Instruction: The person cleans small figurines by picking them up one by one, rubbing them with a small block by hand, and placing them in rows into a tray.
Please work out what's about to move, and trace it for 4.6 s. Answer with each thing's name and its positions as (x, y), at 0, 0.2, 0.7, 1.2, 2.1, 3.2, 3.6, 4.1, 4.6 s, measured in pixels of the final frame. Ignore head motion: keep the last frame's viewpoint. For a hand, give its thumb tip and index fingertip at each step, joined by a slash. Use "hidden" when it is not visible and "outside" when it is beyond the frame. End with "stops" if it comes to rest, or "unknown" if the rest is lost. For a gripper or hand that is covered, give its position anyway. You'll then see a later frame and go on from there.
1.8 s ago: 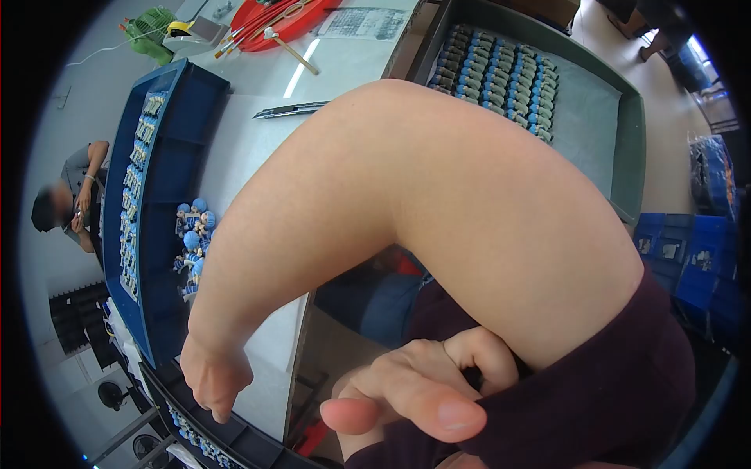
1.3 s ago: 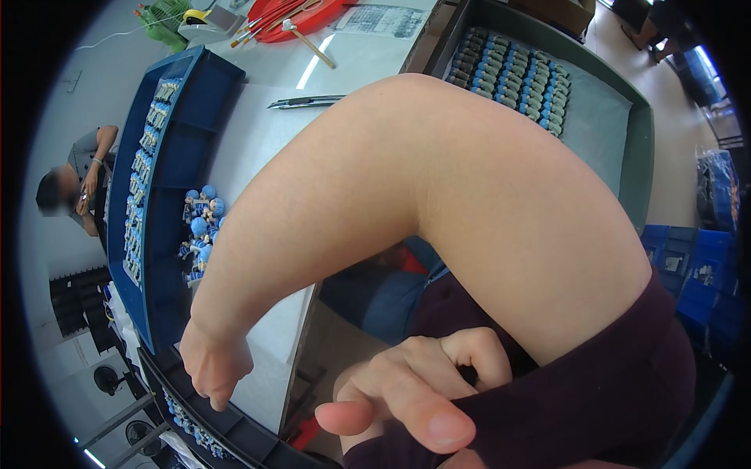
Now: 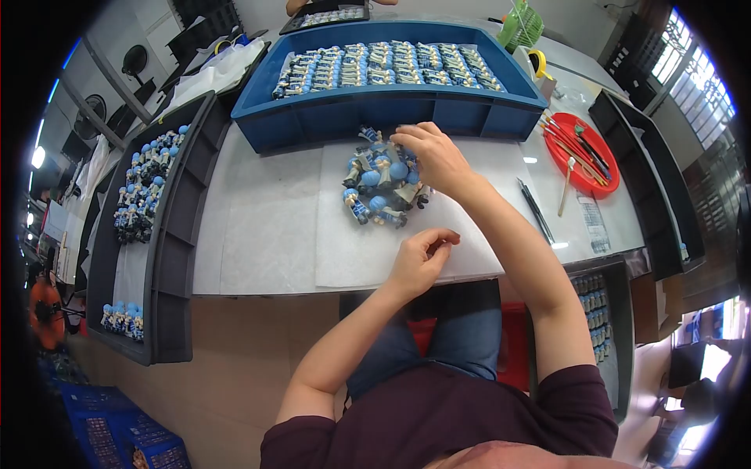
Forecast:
blue-haired figurine: (405, 140) (417, 134) (475, 215) (467, 230) (459, 222) (464, 223) stops
left hand: (448, 247)/(456, 240) (443, 249)/(454, 242) (442, 207)/(449, 207) (458, 217)/(463, 207) (445, 206)/(454, 198) (449, 210)/(457, 199) (452, 218)/(454, 198) stops
right hand: (420, 156)/(399, 139) (430, 147)/(415, 121) (495, 199)/(486, 186) (476, 213)/(477, 201) (462, 249)/(466, 222) (469, 245)/(474, 211) (472, 244)/(482, 209) stops

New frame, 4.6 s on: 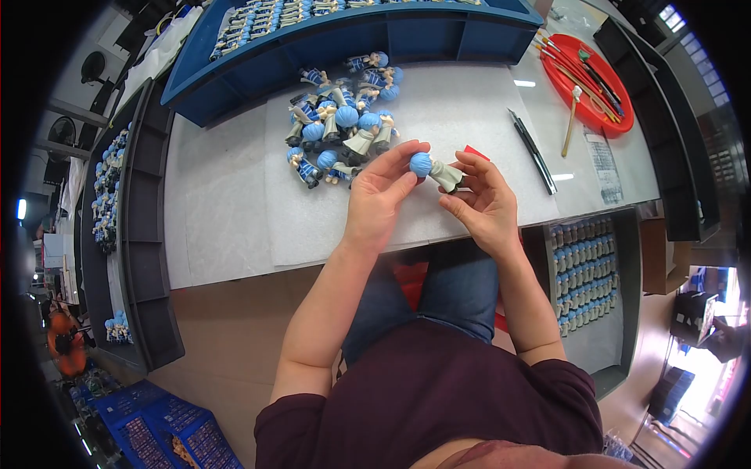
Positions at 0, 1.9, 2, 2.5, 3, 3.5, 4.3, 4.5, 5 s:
blue-haired figurine: (437, 171) (432, 174) (432, 174) (430, 170) (437, 174) (437, 176) (445, 180) (446, 179) (477, 211)
left hand: (415, 174)/(417, 142) (410, 169)/(413, 143) (410, 169)/(413, 143) (409, 168)/(420, 146) (416, 172)/(424, 148) (419, 171)/(423, 148) (430, 181)/(431, 143) (429, 180)/(429, 143) (442, 208)/(444, 193)

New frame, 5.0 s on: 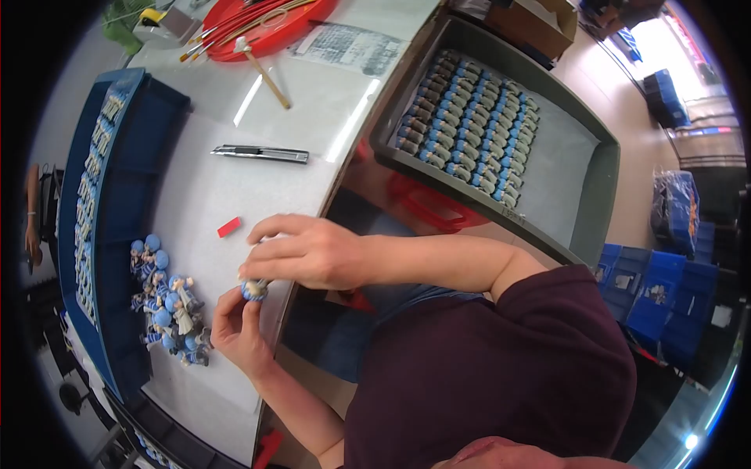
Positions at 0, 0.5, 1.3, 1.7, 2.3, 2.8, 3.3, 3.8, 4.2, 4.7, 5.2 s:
blue-haired figurine: (255, 287) (232, 288) (224, 287) (225, 288) (226, 290) (224, 292) (224, 291) (229, 285) (229, 286) (227, 283) (280, 221)
small red block: (229, 226) (229, 226) (224, 233) (206, 255) (215, 271) (217, 274) (216, 267) (209, 250) (214, 258) (212, 228) (212, 228)
left hand: (250, 299)/(239, 288) (251, 303)/(224, 277) (233, 301)/(206, 280) (232, 300)/(209, 280) (232, 300)/(214, 281) (230, 300)/(215, 284) (230, 299)/(217, 284) (232, 299)/(217, 282) (234, 298)/(219, 282) (231, 297)/(216, 281) (210, 309)/(228, 284)
right hand: (278, 271)/(248, 270) (256, 260)/(219, 274) (205, 248)/(204, 233) (199, 286)/(191, 264) (213, 297)/(201, 288) (212, 293)/(203, 289) (213, 287)/(203, 284) (208, 274)/(200, 271) (218, 286)/(209, 284) (191, 254)/(165, 239) (309, 212)/(279, 203)

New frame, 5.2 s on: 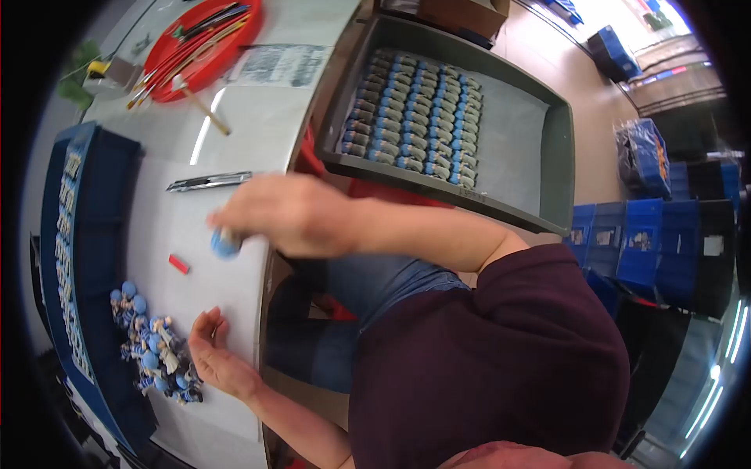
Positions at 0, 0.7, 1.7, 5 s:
blue-haired figurine: (228, 239) (489, 186) hidden hidden
right hand: (254, 225)/(222, 221) (492, 191)/(490, 181) (264, 207)/(240, 207) unknown

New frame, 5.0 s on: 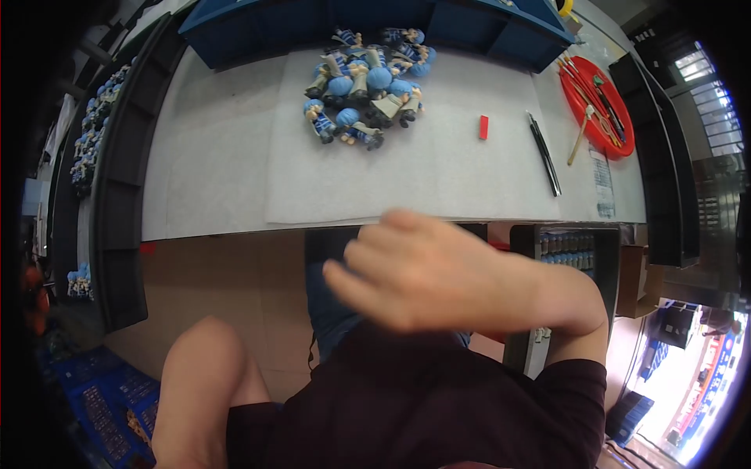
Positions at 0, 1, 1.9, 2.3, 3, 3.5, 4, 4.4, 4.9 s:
blue-haired figurine: (319, 121) (463, 155) (448, 157) (450, 157) (454, 157) (452, 157) (451, 149) (452, 153) (442, 154)

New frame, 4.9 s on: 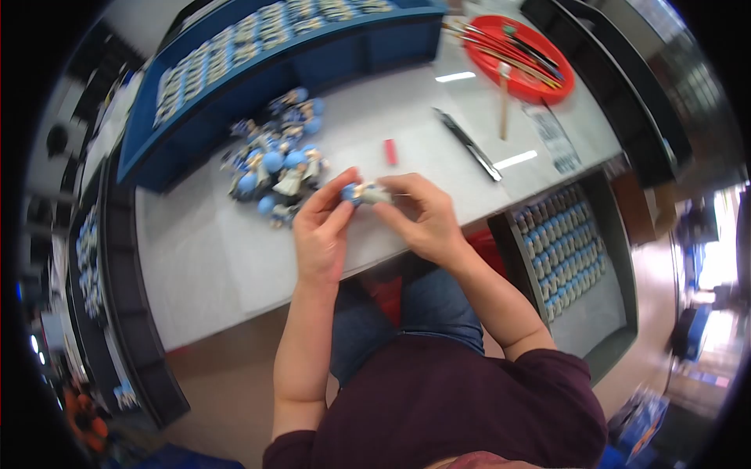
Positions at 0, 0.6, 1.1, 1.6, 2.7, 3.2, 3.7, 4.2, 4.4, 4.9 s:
blue-haired figurine: (365, 193) (602, 284) (555, 330) hidden hidden hidden hidden hidden hidden hidden
blue-haired figurine: (290, 174) (290, 174) (290, 174) (290, 174) (355, 196) (357, 195) (359, 199) (361, 195) (362, 191) (361, 199)
left hand: (350, 204)/(347, 173) (327, 198)/(339, 179) (333, 197)/(343, 182) (366, 208)/(372, 195) (314, 199)/(330, 174) (318, 188)/(331, 171) (319, 189)/(331, 176) (319, 188)/(332, 174) (321, 189)/(334, 173) (329, 196)/(331, 174)
right hand: (383, 210)/(383, 183) (601, 293)/(603, 287) (557, 333)/(559, 330) (573, 263)/(576, 254) (353, 217)/(338, 187) (375, 207)/(363, 194) (370, 217)/(362, 194) (364, 227)/(363, 190) (368, 222)/(368, 182) (373, 218)/(373, 177)

